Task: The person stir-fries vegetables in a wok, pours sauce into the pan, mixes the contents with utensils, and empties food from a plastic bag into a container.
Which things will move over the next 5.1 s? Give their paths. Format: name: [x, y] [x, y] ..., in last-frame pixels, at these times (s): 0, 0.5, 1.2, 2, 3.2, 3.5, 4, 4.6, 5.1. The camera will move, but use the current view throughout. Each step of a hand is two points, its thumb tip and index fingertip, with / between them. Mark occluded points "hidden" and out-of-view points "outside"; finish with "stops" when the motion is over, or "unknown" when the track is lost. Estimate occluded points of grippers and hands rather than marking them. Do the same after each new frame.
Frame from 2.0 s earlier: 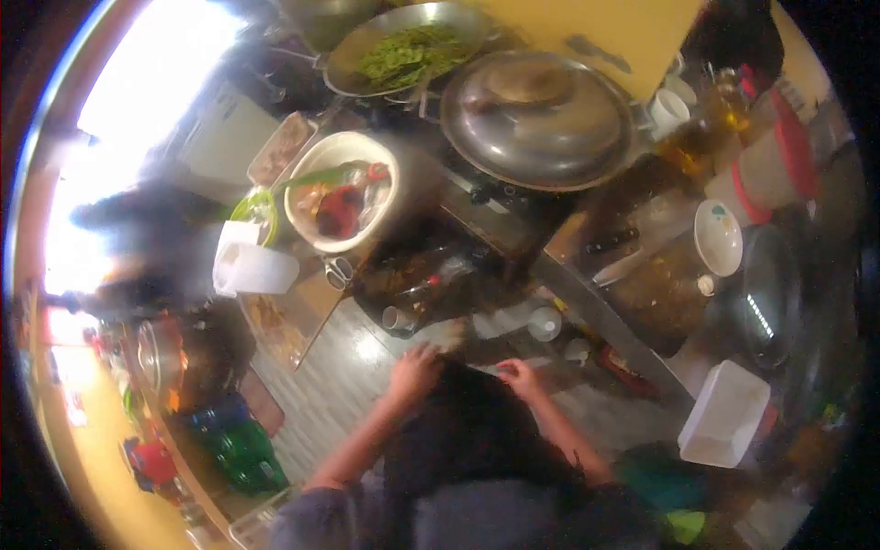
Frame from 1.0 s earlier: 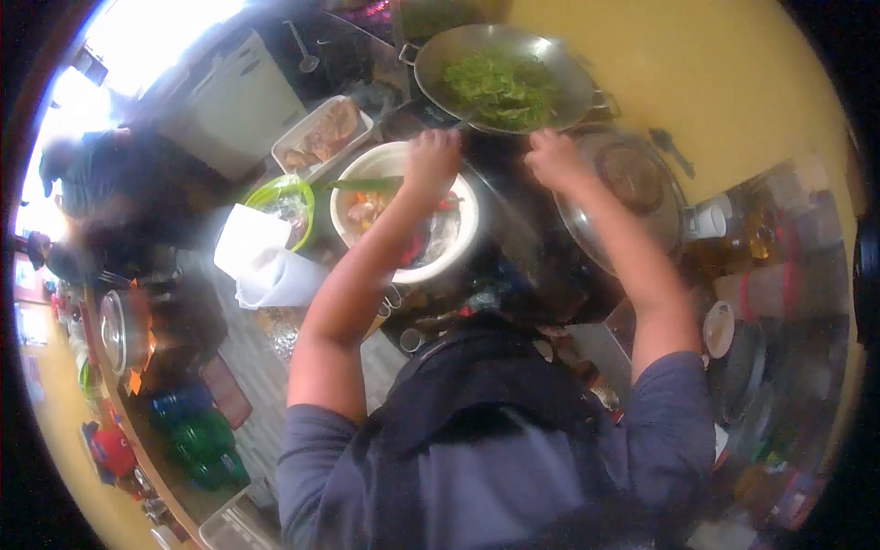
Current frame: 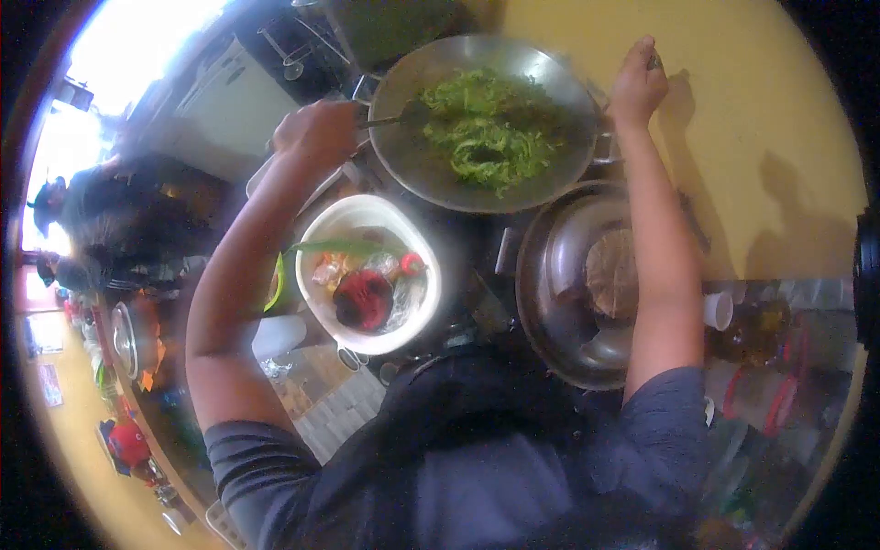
long metal spoon: [390, 120] [437, 141] [367, 147] [416, 86] [397, 107] [432, 149] [428, 92] [449, 156] [400, 126]
large metal fork: [605, 104] [571, 96] [601, 90] [566, 71] [598, 79] [578, 111] [566, 66] [569, 84] [584, 87]
left hand: [346, 130]/[347, 127] [434, 127]/[425, 127] [338, 132]/[330, 134] [408, 86]/[397, 84] [377, 112]/[371, 109] [419, 162]/[411, 155] [405, 94]/[399, 95] [423, 174]/[420, 167] [385, 135]/[380, 136]
right hand: [639, 42]/[629, 60] [604, 67]/[618, 65] [637, 29]/[627, 56] [633, 19]/[615, 43] [634, 7]/[626, 37] [622, 68]/[614, 79] [632, 14]/[623, 44] [608, 32]/[600, 53] [625, 37]/[613, 57]

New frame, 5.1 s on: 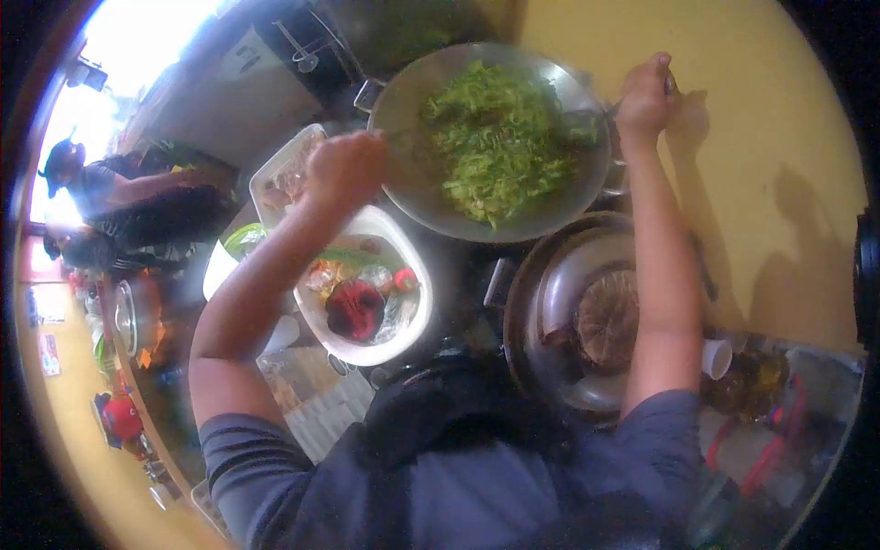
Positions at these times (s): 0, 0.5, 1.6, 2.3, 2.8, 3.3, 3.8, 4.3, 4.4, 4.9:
long metal spoon: [407, 132] [452, 142] [426, 104] [447, 143] [381, 121] [453, 142] [405, 113] [444, 135] [440, 129] [376, 149]
large metal fork: [600, 113] [576, 113] [581, 85] [576, 116] [613, 106] [577, 126] [612, 105] [562, 110] [565, 106] [621, 119]
left hand: [374, 157]/[370, 157] [432, 153]/[421, 152] [367, 124]/[369, 112] [444, 150]/[423, 147] [346, 140]/[337, 135] [442, 158]/[432, 155] [377, 142]/[365, 137] [430, 150]/[415, 150] [414, 148]/[402, 146] [344, 157]/[341, 152]
right hand: [652, 60]/[636, 81] [631, 68]/[618, 85] [671, 47]/[656, 78] [614, 83]/[604, 91] [655, 39]/[651, 76] [624, 88]/[611, 106] [668, 56]/[658, 85] [617, 67]/[602, 91] [616, 55]/[605, 85] [668, 45]/[660, 75]

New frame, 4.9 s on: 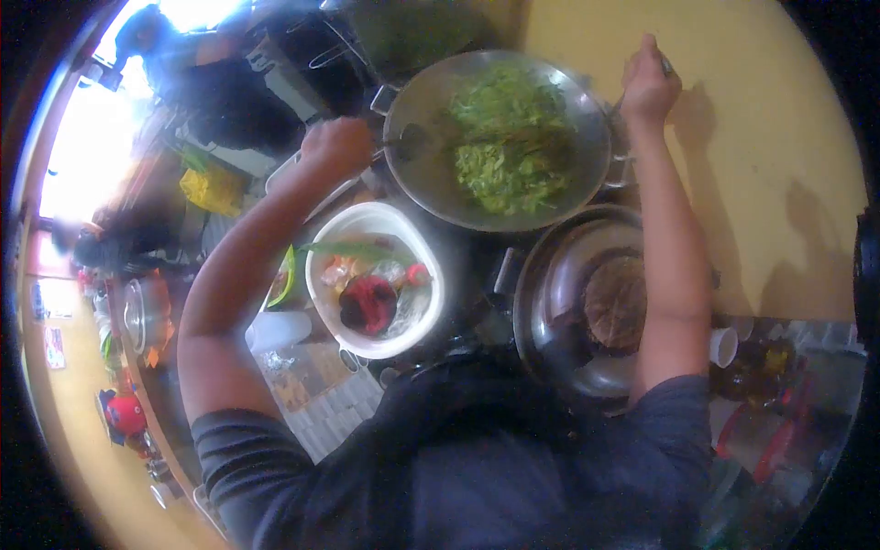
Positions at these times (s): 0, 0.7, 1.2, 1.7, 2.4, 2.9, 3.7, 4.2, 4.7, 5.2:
long metal spoon: [395, 142] [442, 115] [484, 166] [449, 145] [422, 153] [467, 114] [467, 135] [415, 99] [468, 97] [454, 107]
large metal fork: [612, 110] [598, 114] [603, 130] [594, 131] [595, 140] [582, 103] [579, 119] [589, 99] [579, 98] [603, 109]
left hand: [365, 148]/[362, 144] [415, 130]/[401, 128] [432, 198]/[438, 185] [409, 182]/[416, 175] [399, 175]/[400, 172] [431, 131]/[427, 133] [451, 151]/[445, 147] [378, 123]/[375, 124] [422, 118]/[420, 111] [424, 102]/[420, 102]
right hand: [649, 41]/[644, 68] [666, 69]/[654, 99] [685, 76]/[670, 112] [652, 77]/[645, 115] [658, 92]/[643, 111] [640, 64]/[625, 89] [631, 83]/[618, 96] [620, 59]/[617, 84] [629, 79]/[615, 91] [660, 93]/[647, 115]

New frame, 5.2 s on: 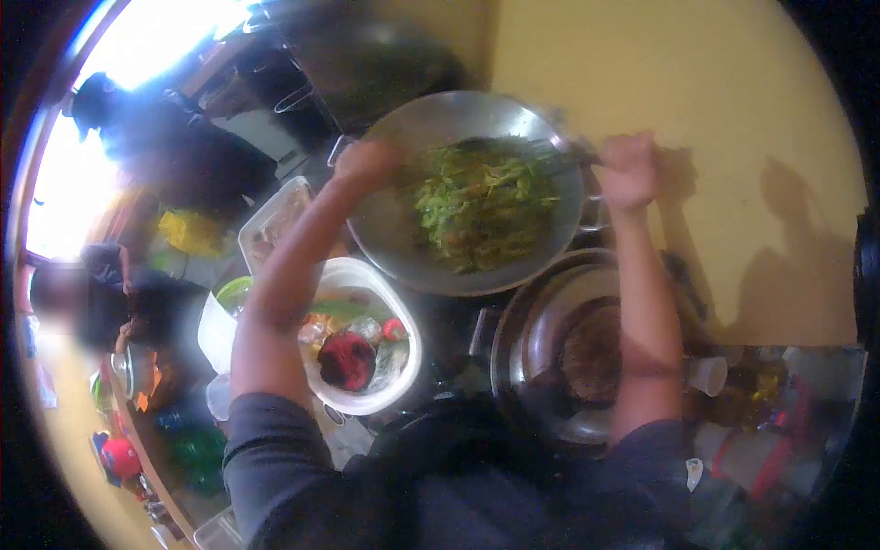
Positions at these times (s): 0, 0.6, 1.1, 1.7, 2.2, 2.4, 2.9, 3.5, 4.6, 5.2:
long metal spoon: [418, 158] [391, 163] [393, 161] [363, 192] [410, 192] [404, 183] [392, 233] [397, 162] [363, 201] [430, 193]
large metal fork: [577, 158] [578, 156] [576, 157] [581, 155] [555, 149] [547, 156] [572, 176] [569, 155] [583, 168] [560, 169]
left hand: [386, 156]/[383, 155] [373, 146]/[378, 135] [381, 133]/[379, 124] [336, 189]/[334, 191] [391, 203]/[402, 190] [357, 200]/[357, 195] [365, 240]/[367, 240] [363, 184]/[356, 181] [332, 224]/[335, 212] [408, 213]/[410, 208]
right hand: [641, 135]/[626, 161] [642, 138]/[632, 165] [628, 134]/[619, 157] [635, 106]/[622, 115] [620, 117]/[605, 137] [621, 102]/[611, 142] [627, 118]/[619, 143] [618, 97]/[610, 124] [618, 91]/[612, 130] [613, 127]/[601, 147]

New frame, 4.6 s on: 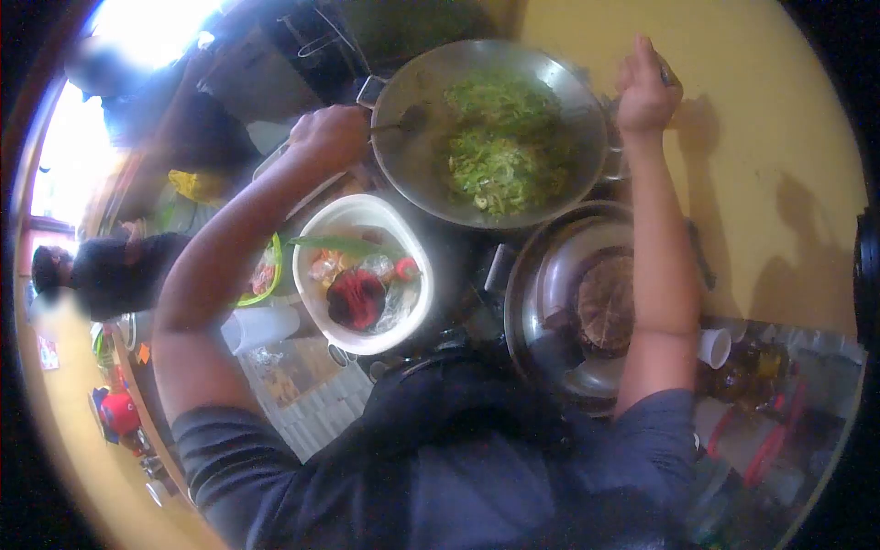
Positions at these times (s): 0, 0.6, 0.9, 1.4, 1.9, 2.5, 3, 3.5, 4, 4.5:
long metal spoon: [393, 125] [456, 129] [454, 105] [437, 191] [392, 259] hidden hidden hidden hidden hidden
large metal fork: [610, 107] [585, 115] [577, 97] [542, 199] [440, 351] [469, 412] [487, 437] [565, 534] hidden hidden
white rectangular plastic tub: hidden hidden hidden hidden [616, 543] [616, 543] [616, 543] [616, 543] outside outside
left hand: [359, 147]/[362, 138] [432, 148]/[434, 143] [403, 126]/[397, 127] [408, 227]/[411, 202] [362, 375]/[364, 361] [395, 438]/[407, 433] [446, 466]/[459, 464] [538, 545]/[548, 546] [541, 537]/[549, 533] [540, 515]/[554, 514]
right hand: [645, 44]/[639, 77] [638, 83]/[625, 99] [635, 63]/[627, 96] [548, 209]/[557, 200] [406, 393]/[403, 384] [432, 420]/[437, 417] [441, 431]/[448, 430] [520, 497]/[520, 489] outside outside

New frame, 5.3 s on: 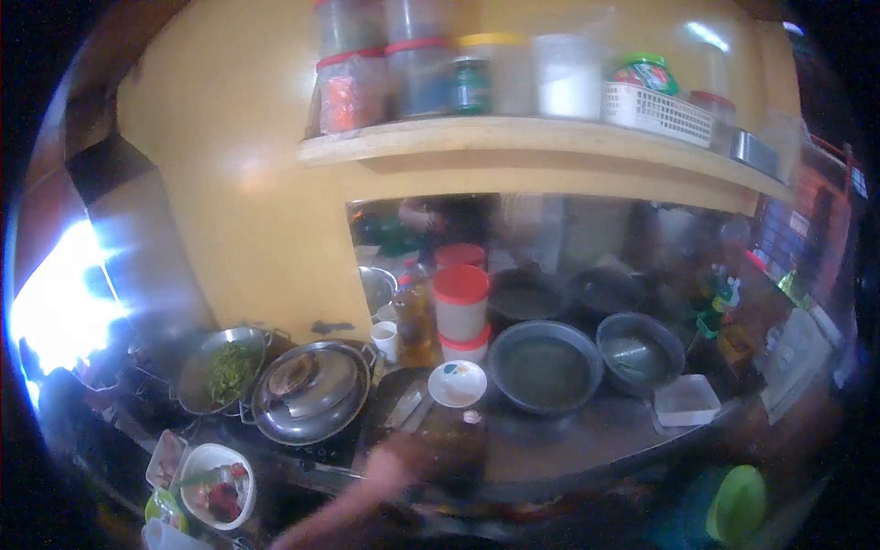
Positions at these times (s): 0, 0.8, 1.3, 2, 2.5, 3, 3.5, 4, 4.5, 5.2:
translucent plastic jar: hidden hidden hidden hidden [450, 437] [463, 452] [454, 443] [461, 445] [454, 440] [526, 443]
orange jar lid: hidden hidden hidden hidden [435, 401] [437, 426] [430, 401] [412, 418] stops
small purple scoop: hidden hidden hidden hidden hidden hidden [446, 442] [446, 447] [434, 434] [421, 418]
left hand: [426, 464]/[433, 446] outside outside [416, 221]/[399, 174] [419, 427]/[404, 404] [434, 448]/[422, 416] [419, 423]/[415, 410] [391, 407]/[390, 400] [470, 436]/[472, 432] [408, 414]/[403, 418]
right hand: [634, 489]/[641, 492] outside outside [530, 474]/[587, 444] [481, 462]/[496, 444] [455, 465]/[479, 430] [440, 467]/[478, 431] [450, 481]/[493, 444] [445, 472]/[472, 448] [524, 467]/[559, 448]

